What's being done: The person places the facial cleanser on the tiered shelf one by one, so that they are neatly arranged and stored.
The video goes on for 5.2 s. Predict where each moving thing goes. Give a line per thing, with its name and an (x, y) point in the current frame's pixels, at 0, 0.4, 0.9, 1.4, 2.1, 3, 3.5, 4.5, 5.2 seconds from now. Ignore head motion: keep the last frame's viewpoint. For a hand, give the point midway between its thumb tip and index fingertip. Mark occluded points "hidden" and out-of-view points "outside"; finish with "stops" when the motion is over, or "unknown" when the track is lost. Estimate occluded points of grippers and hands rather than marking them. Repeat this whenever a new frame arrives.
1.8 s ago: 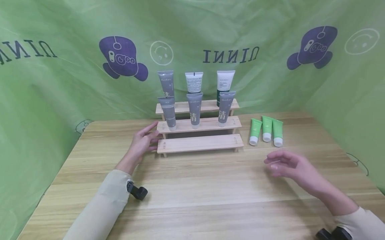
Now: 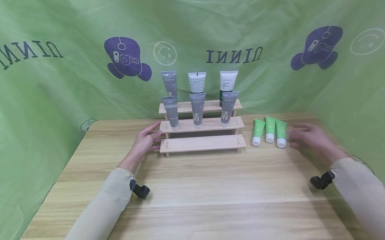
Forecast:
green tube with white cap: (281, 133) (281, 133) (280, 133) (279, 133) (283, 133) (285, 143) (265, 153) (207, 152) (182, 138)
right hand: (293, 129) (287, 127) (284, 132) (281, 132) (287, 129) (289, 141) (267, 150) (209, 150) (183, 136)

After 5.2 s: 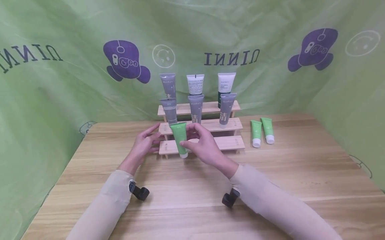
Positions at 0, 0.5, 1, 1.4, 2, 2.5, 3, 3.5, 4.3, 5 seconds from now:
green tube with white cap: (180, 139) (172, 135) stops
right hand: (182, 138) (173, 133) (171, 132) (171, 134) (177, 137) (205, 147) (242, 160) (275, 169) (290, 146) (278, 129)

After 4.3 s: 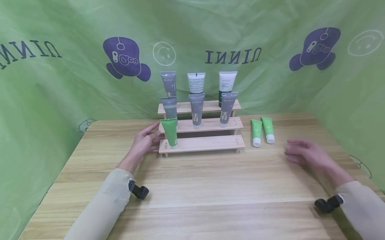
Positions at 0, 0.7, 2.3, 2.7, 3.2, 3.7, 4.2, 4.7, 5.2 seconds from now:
green tube with white cap: (269, 130) (269, 130) hidden (270, 133) (271, 140) (264, 149) (246, 154) (226, 149) (210, 138)
right hand: (291, 146) (278, 129) unknown

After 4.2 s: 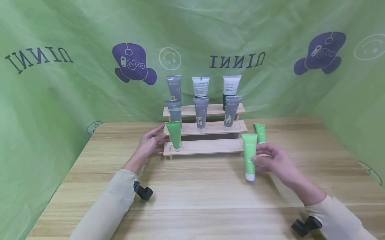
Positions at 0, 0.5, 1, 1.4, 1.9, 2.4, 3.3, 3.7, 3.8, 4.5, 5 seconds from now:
green tube with white cap: (250, 157) (229, 151) (213, 140) (202, 134) stops
right hand: (254, 155) (233, 149) (217, 139) (205, 134) (204, 133) (204, 134) (215, 140) (230, 155) (235, 160) (268, 176) (282, 167)

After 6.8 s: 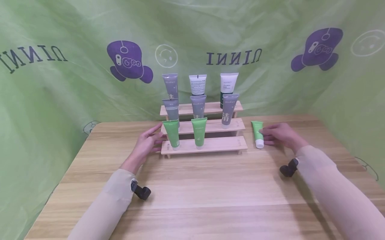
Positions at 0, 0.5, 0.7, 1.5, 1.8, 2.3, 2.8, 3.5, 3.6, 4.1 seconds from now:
green tube with white cap: (259, 134) (258, 136) (257, 135) (265, 134) (264, 134) (264, 136) (266, 139) (260, 143) (258, 143) (247, 141)
right hand: (263, 131) (261, 134) (259, 134) (268, 133) (268, 131) (267, 135) (270, 138) (264, 142) (262, 142) (251, 141)

